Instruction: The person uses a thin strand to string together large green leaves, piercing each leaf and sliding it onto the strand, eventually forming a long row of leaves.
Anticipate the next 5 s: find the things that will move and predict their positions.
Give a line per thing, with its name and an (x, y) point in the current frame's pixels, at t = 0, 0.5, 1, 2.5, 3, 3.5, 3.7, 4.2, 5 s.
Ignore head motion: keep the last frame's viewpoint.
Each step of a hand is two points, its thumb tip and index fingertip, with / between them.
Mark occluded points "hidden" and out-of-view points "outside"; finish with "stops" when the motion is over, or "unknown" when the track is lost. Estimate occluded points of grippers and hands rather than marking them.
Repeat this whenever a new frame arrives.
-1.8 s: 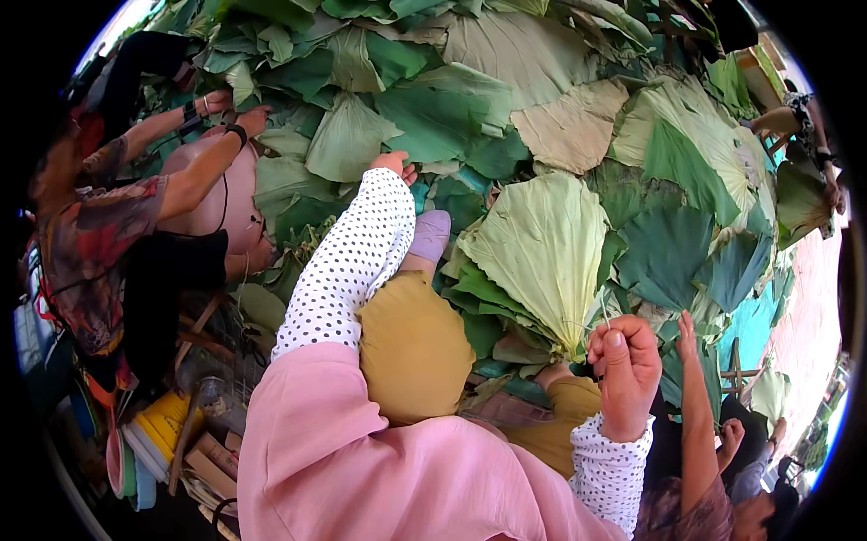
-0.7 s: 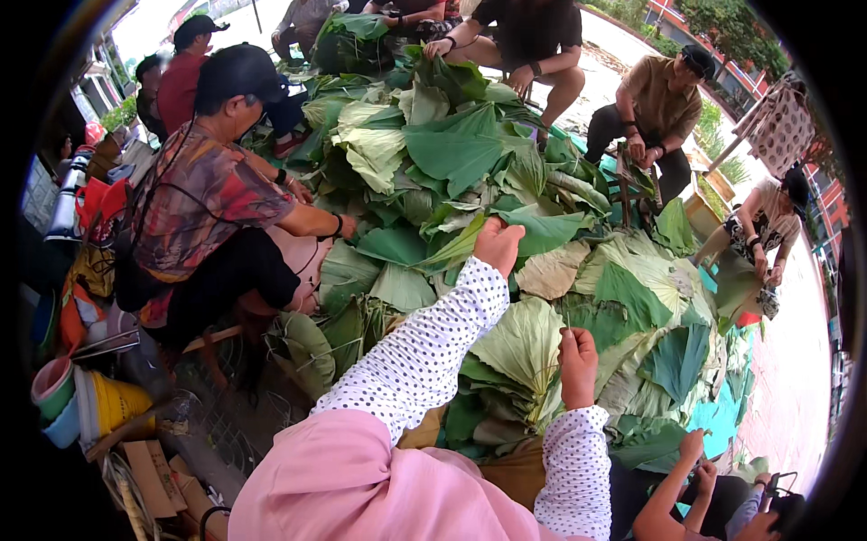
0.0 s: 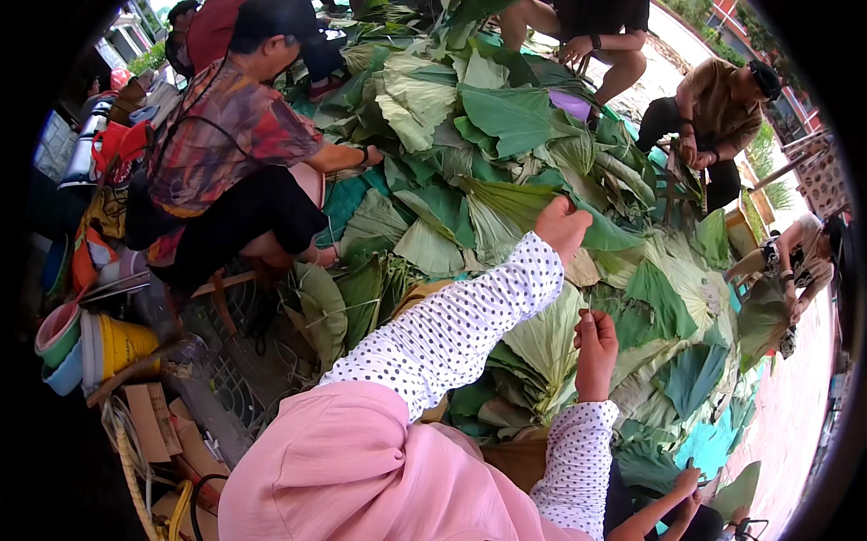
thin white strand: (580, 331) (578, 331) (577, 331) (576, 334) (575, 335) (577, 334) (582, 333) (607, 342) hidden
large dark green leaf: (549, 211) (566, 230) (569, 230) (577, 240) (577, 242) (579, 244) (580, 243) (574, 249) (609, 334)
left hand: (586, 213)/(587, 207) (588, 218)/(589, 212) (589, 221)/(590, 215) (595, 227)/(596, 223) (593, 228)/(593, 225) (594, 229)/(592, 229) (595, 229)/(594, 228) (611, 274)/(607, 265) (586, 259)/(590, 310)
right hand: (588, 312)/(581, 312) (586, 314)/(579, 312) (586, 315)/(580, 313) (584, 316)/(577, 315) (582, 317)/(575, 315) (582, 318)/(576, 316) (592, 316)/(585, 314) (636, 318)/(616, 318) (621, 345)/(621, 328)

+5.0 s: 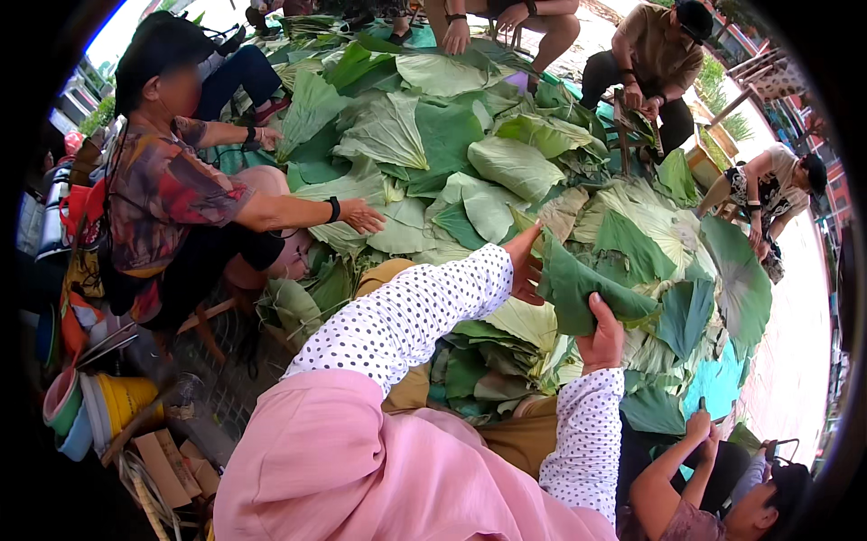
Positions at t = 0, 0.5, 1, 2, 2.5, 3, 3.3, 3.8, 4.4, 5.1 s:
thin white strand: hidden hidden hidden (591, 287) (585, 283) (589, 286) (607, 293) (583, 287) (567, 272) (560, 286)
large dark green leaf: (583, 287) (573, 243) (556, 234) (540, 276) (505, 293) (519, 308) (551, 293) (538, 312) (544, 289) (525, 306)
left hand: (544, 218)/(560, 268) (545, 192)/(555, 196) (553, 234)/(559, 218) (534, 193)/(535, 153) (568, 278)/(569, 268) (581, 263)/(581, 255) (554, 213)/(568, 211) (564, 277)/(570, 264) (562, 260)/(566, 247) (567, 271)/(565, 269)
right hand: (595, 295)/(593, 278) (577, 325)/(580, 313) (590, 297)/(607, 274) (583, 282)/(585, 283) (575, 284)/(588, 273) (580, 283)/(592, 274) (592, 286)/(600, 282) (573, 286)/(581, 279) (576, 281)/(576, 276) (573, 287)/(582, 267)

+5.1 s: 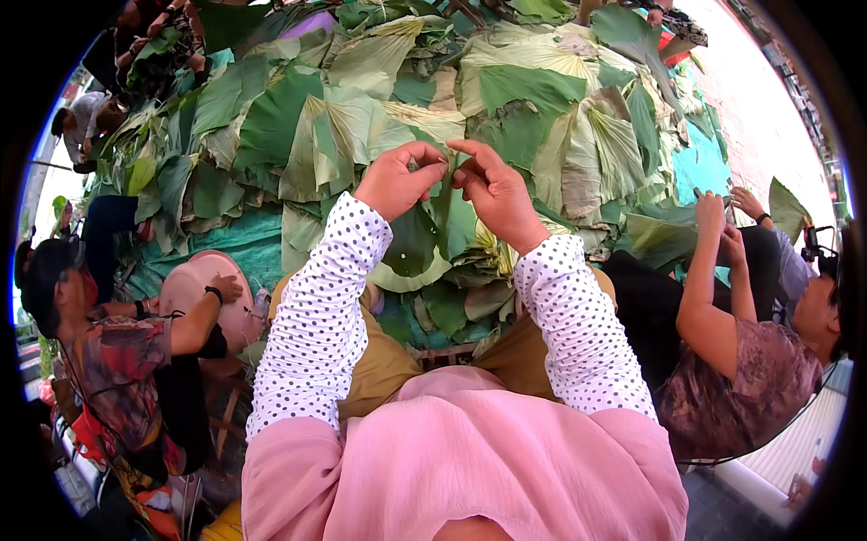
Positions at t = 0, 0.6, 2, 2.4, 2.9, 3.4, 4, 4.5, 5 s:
thin white strand: (448, 183) (457, 181) (439, 171) (448, 172) (450, 164) (459, 182) (460, 192) (453, 211) (454, 186)
large dark green leaf: (427, 227) (404, 216) (425, 219) (426, 213) (417, 206) (453, 199) (453, 216) stops
light green folded leaf: (406, 275) (406, 275) (406, 275) (406, 275) (406, 275) (406, 275) (406, 275) (393, 218) (389, 182)
left hand: (443, 164)/(443, 161) (432, 150)/(430, 152) (427, 132)/(442, 133) (424, 133)/(439, 126) (441, 153)/(441, 153) (435, 147)/(436, 149) (358, 145)/(356, 149) (378, 191)/(362, 190) (371, 151)/(368, 151)
right hand: (462, 173)/(456, 148) (494, 209)/(482, 207) (450, 179)/(448, 189) (451, 176)/(449, 186) (463, 161)/(468, 148) (488, 221)/(486, 217) (471, 193)/(466, 196) (473, 213)/(472, 209) (465, 193)/(467, 193)

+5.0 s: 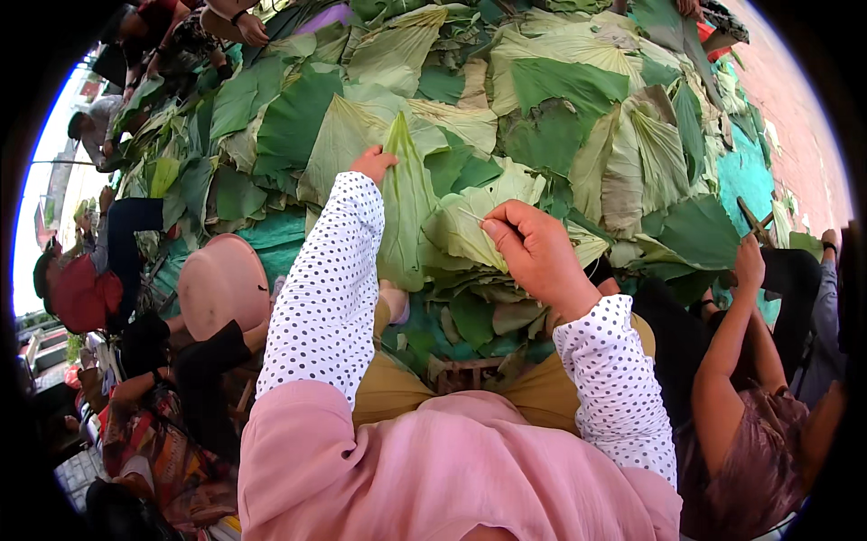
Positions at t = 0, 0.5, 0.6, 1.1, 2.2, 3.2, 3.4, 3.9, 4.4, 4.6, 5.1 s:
thin white strand: (474, 216) (459, 194) (464, 186) (465, 179) (502, 192) (501, 207) (522, 183) (497, 240) (470, 229) (453, 229) (463, 228)
bunch of strung green leaves: (485, 250) (485, 250) (485, 250) (485, 250) (485, 250) (485, 250) (485, 250) (493, 254) (475, 238) (450, 234) (461, 232)
light green folded leaf: (404, 203) (464, 252) (481, 233) (483, 224) (441, 238) (457, 267) (434, 220) (434, 224) (413, 187) (402, 187) (407, 192)
left hand: (390, 156)/(388, 155) (420, 165)/(417, 146) (437, 167)/(434, 147) (451, 183)/(445, 168) (486, 180)/(480, 172) (501, 212)/(499, 190) (513, 252)/(511, 237) (385, 165)/(391, 166) (351, 172)/(359, 172) (338, 176)/(347, 176) (350, 177)/(357, 176)
right hand: (487, 226)/(490, 225) (470, 204)/(472, 205) (473, 196)/(475, 197) (475, 188)/(478, 191) (501, 184)/(502, 153) (516, 206)/(506, 203) (521, 220)/(506, 218) (606, 251)/(605, 243) (582, 255)/(578, 252) (549, 243)/(544, 234) (577, 214)/(576, 215)

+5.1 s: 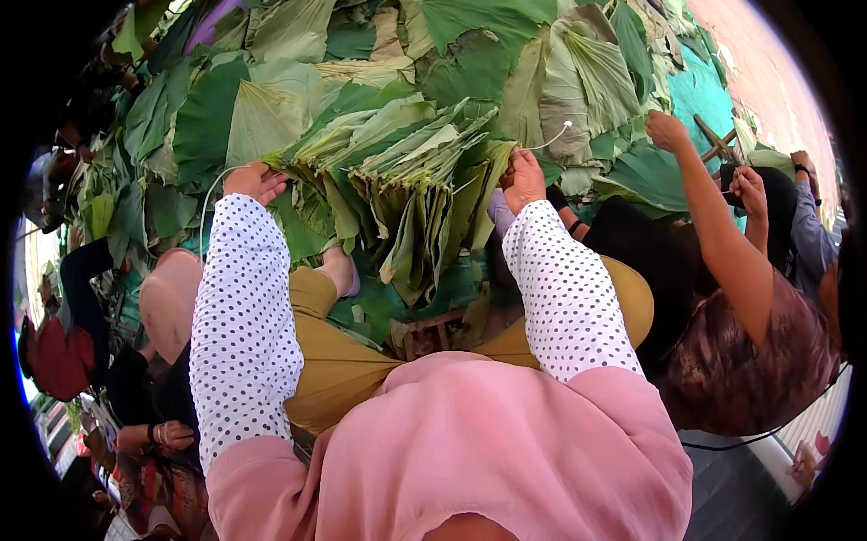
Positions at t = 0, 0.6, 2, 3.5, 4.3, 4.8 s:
thin white strand: (393, 181) (358, 202) (436, 261) (432, 246) stops
bunch of strung green leaves: (393, 187) (328, 358) (432, 315) (433, 259) stops
light green folded leaf: (309, 151) (232, 329) hidden hidden hidden hidden
left hand: (268, 157)/(277, 154) (135, 204)/(154, 179) (311, 241)/(320, 230) (308, 247)/(323, 247) (364, 269)/(348, 236) (360, 264)/(348, 251)
right hand: (516, 145)/(515, 146) (791, 152)/(774, 145) (614, 224)/(603, 227) (577, 166)/(561, 162) (568, 166)/(555, 163) (567, 167)/(552, 164)

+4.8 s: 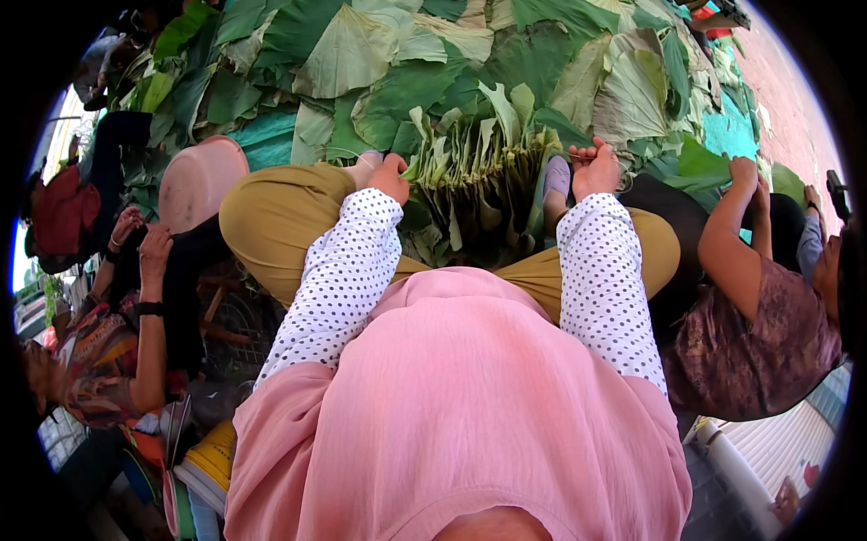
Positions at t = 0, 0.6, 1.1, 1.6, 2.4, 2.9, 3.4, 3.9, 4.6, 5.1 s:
bunch of strung green leaves: (477, 187) (484, 182) (488, 181) (485, 179) (486, 179) (489, 182) (491, 182) (491, 175) (467, 185) (480, 184)
left hand: (407, 175)/(399, 162) (417, 180)/(407, 169) (426, 179)/(411, 169) (417, 180)/(417, 169) (411, 177)/(415, 172) (429, 181)/(421, 177) (426, 180)/(419, 176) (443, 185)/(419, 170) (390, 160)/(383, 152) (426, 179)/(412, 156)
right hand: (608, 142)/(597, 137) (609, 143)/(597, 138) (608, 143)/(597, 138) (606, 141)/(593, 136) (604, 141)/(591, 137) (603, 142)/(590, 139) (603, 143)/(590, 139) (603, 148)/(591, 145) (601, 158)/(584, 155) (591, 159)/(578, 156)

